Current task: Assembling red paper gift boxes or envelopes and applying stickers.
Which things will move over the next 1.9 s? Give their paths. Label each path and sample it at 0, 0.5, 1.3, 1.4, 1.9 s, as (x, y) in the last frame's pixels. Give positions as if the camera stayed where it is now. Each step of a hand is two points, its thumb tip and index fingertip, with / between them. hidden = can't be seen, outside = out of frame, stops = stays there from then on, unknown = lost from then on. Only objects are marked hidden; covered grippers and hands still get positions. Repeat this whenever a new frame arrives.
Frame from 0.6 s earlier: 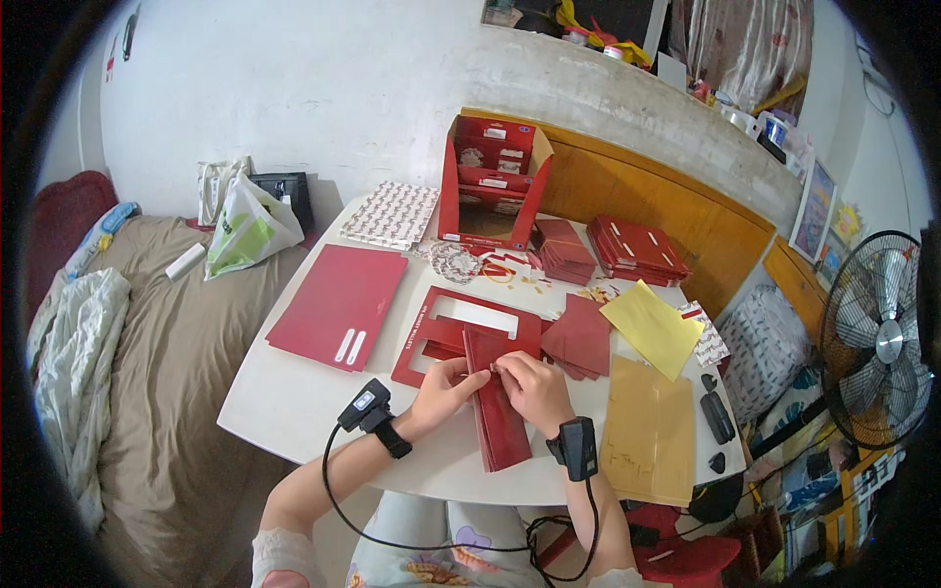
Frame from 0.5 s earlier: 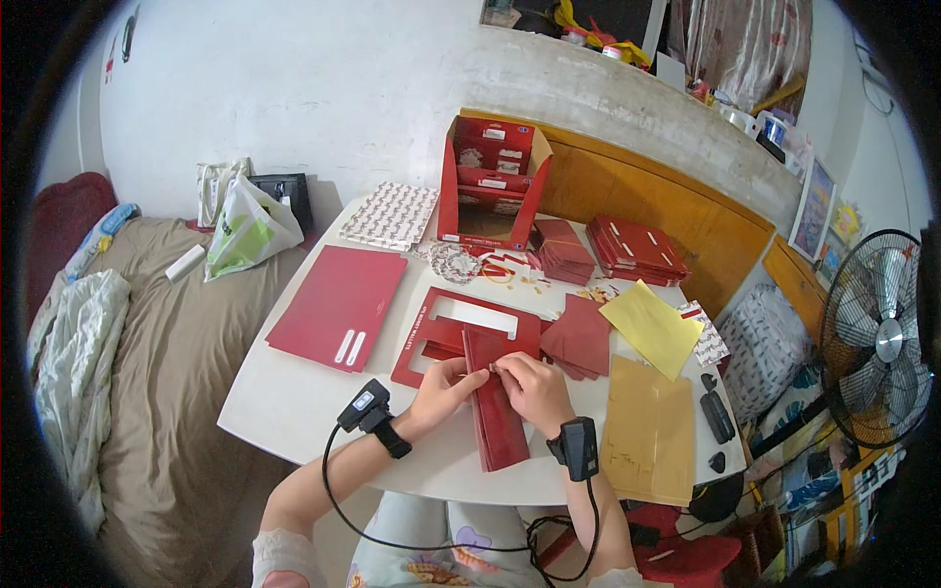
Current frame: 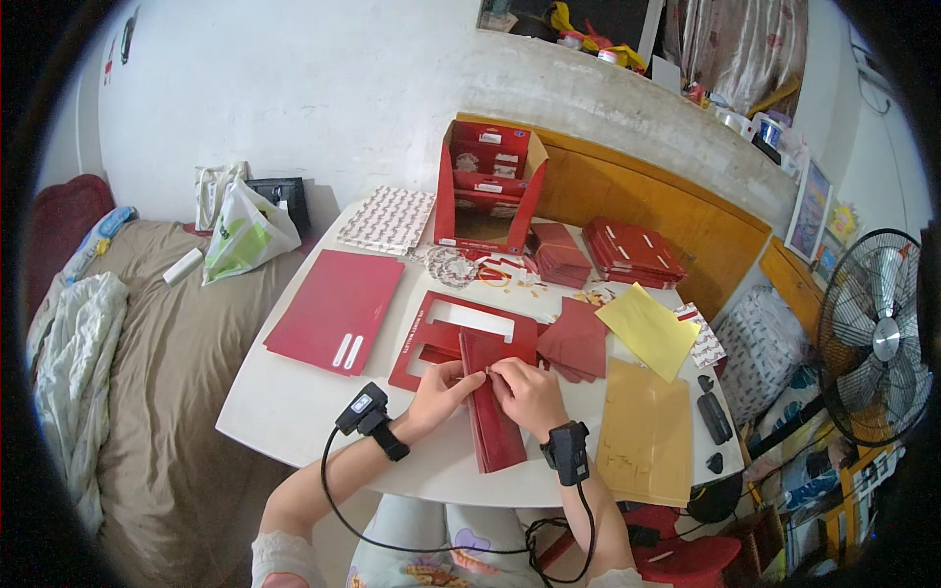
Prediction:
right hand: (497, 377)/(498, 369) (501, 370)/(507, 366) (503, 364)/(509, 361) (540, 326)/(546, 323) (589, 293)/(590, 291)

